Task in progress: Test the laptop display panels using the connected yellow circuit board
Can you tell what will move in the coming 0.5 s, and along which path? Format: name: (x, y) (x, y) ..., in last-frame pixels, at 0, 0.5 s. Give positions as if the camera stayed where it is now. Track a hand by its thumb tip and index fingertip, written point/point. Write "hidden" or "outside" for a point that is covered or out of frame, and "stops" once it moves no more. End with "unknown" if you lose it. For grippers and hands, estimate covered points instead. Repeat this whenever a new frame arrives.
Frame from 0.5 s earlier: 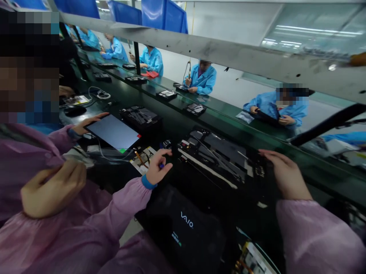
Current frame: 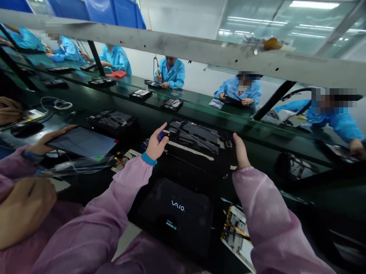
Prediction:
left hand: (167, 137)/(167, 124) (167, 136)/(167, 143)

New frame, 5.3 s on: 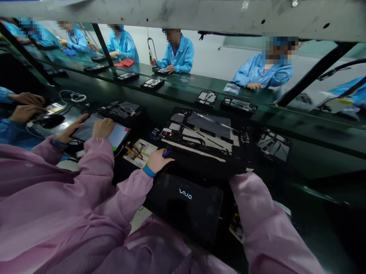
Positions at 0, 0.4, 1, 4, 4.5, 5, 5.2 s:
stack of black display panels: (203, 139) (204, 140) (208, 141) (206, 130) (206, 134) (212, 139) (208, 139)
blue pen: (167, 153) (164, 154) (167, 135) hidden (166, 151) (163, 152) (160, 146)
left hand: (174, 159)/(168, 156) (171, 157)/(162, 138) (174, 134)/(171, 119) unknown

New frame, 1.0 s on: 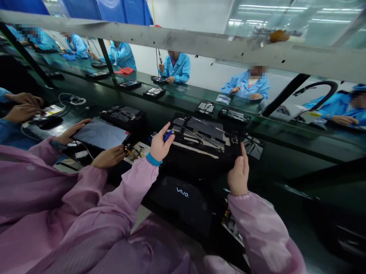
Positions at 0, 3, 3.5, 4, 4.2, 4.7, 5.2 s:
stack of black display panels: (203, 140) (201, 133) (201, 136) (206, 140) stops
blue pen: (168, 136) hidden (165, 152) (162, 153) (159, 148) (158, 160) (162, 160)
right hand: (239, 154)/(240, 142) (222, 154)/(210, 149) unknown

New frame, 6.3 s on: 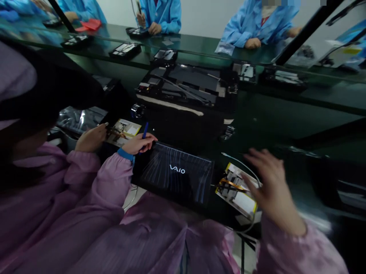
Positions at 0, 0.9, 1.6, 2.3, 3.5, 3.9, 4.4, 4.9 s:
VAIO tablet display panel: (176, 175) (177, 174) (176, 174) (182, 173) (179, 171) (179, 171) (180, 171) (181, 169)
left hand: (155, 139)/(156, 141) (154, 141)/(154, 144) (153, 141)/(153, 140) (153, 133)/(164, 139) (152, 134)/(161, 139) (151, 135)/(160, 138) (152, 133)/(162, 137) (152, 133)/(163, 137)
right hand: (239, 172)/(238, 156) (181, 201)/(180, 183) (198, 200)/(212, 182) (195, 192)/(219, 170) (202, 179)/(223, 158) (195, 184)/(212, 161) (198, 185)/(213, 161) (189, 188)/(195, 166)

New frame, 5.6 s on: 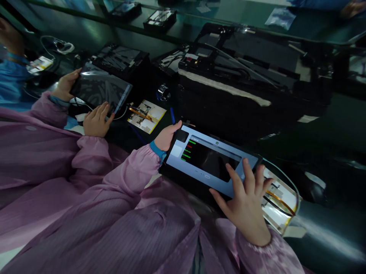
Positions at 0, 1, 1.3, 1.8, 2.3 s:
left hand: (183, 119)/(193, 124) (182, 124)/(193, 130) (184, 123)/(192, 130) stops
right hand: (214, 188)/(226, 164) (181, 191)/(183, 170) (176, 186)/(182, 168) (173, 186)/(178, 164) (180, 186)/(187, 167)

